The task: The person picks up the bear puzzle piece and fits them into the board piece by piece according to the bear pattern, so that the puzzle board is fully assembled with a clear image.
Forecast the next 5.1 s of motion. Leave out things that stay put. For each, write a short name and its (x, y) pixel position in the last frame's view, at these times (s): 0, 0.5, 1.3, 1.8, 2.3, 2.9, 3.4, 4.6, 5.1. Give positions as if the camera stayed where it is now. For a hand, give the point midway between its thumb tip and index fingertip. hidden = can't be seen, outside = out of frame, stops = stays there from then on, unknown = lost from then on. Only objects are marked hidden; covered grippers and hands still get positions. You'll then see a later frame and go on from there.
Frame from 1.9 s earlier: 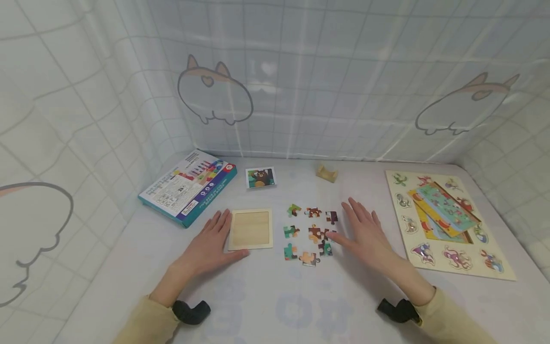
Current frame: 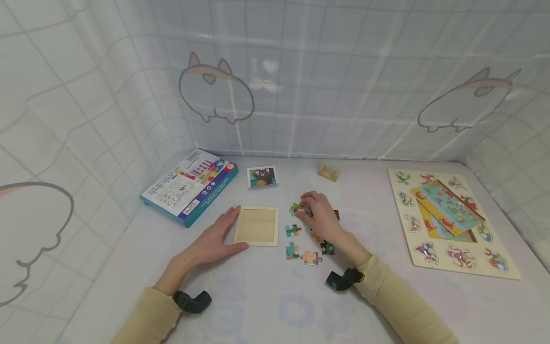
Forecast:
green corner puzzle piece: (296, 207) (296, 207) (290, 208) (274, 211) (258, 212) (248, 215) stops
right hand: (290, 211) (291, 211) (285, 211) (269, 214) (253, 214) (243, 215) stops

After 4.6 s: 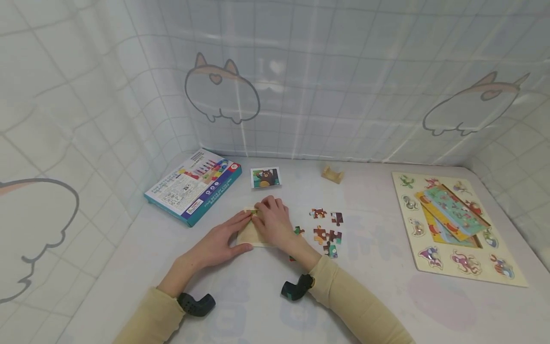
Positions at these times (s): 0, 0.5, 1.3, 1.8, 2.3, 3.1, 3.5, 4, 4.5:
right hand: (245, 213) (246, 213) (248, 214) (272, 218) (309, 214) (313, 215) stops

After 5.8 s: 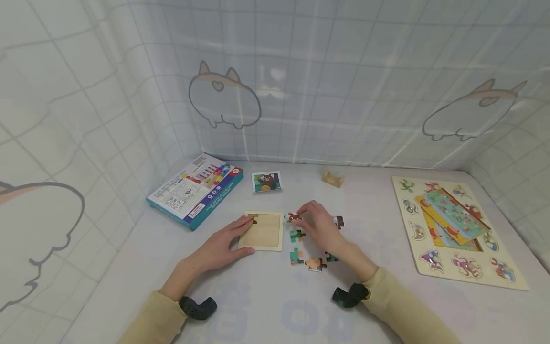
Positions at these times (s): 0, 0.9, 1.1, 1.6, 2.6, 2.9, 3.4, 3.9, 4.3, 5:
brown bear face puzzle piece: (293, 218) (266, 221) (262, 221) (258, 220) (261, 219) stops
right hand: (289, 219) (260, 223) (257, 222) stops

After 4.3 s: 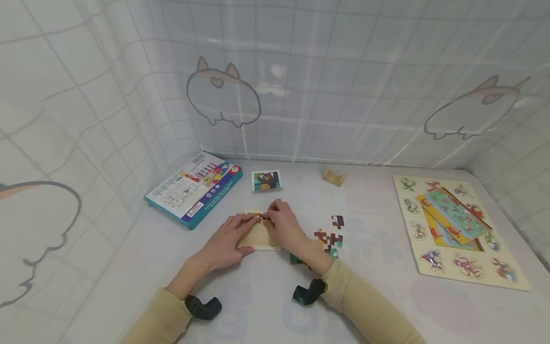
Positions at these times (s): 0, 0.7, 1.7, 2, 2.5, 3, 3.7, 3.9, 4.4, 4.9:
right hand: (255, 221) (255, 220) (256, 220) (256, 220) (257, 220) (261, 218) (283, 223) (296, 221) (321, 219) (329, 220)

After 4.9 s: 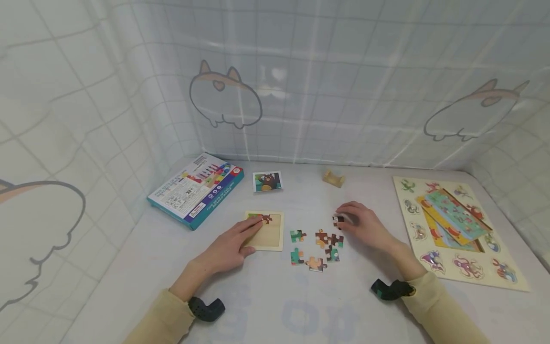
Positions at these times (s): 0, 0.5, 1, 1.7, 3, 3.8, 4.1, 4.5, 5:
dark brown and white corner puzzle piece: (339, 221) (338, 221) (337, 222) (337, 222) (336, 221) (318, 221) (303, 222) (284, 224) (272, 220)
right hand: (330, 220) (333, 222) (332, 222) (333, 222) (333, 221) (313, 221) (298, 223) (278, 225) (265, 223)

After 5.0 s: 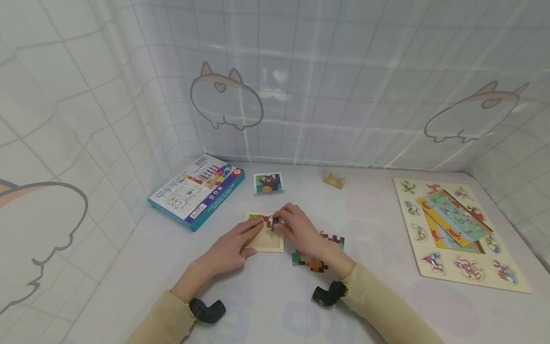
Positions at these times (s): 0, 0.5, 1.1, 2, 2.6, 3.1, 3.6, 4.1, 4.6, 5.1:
left hand: (251, 238) (252, 238) (251, 239) (263, 238) (263, 238) unknown

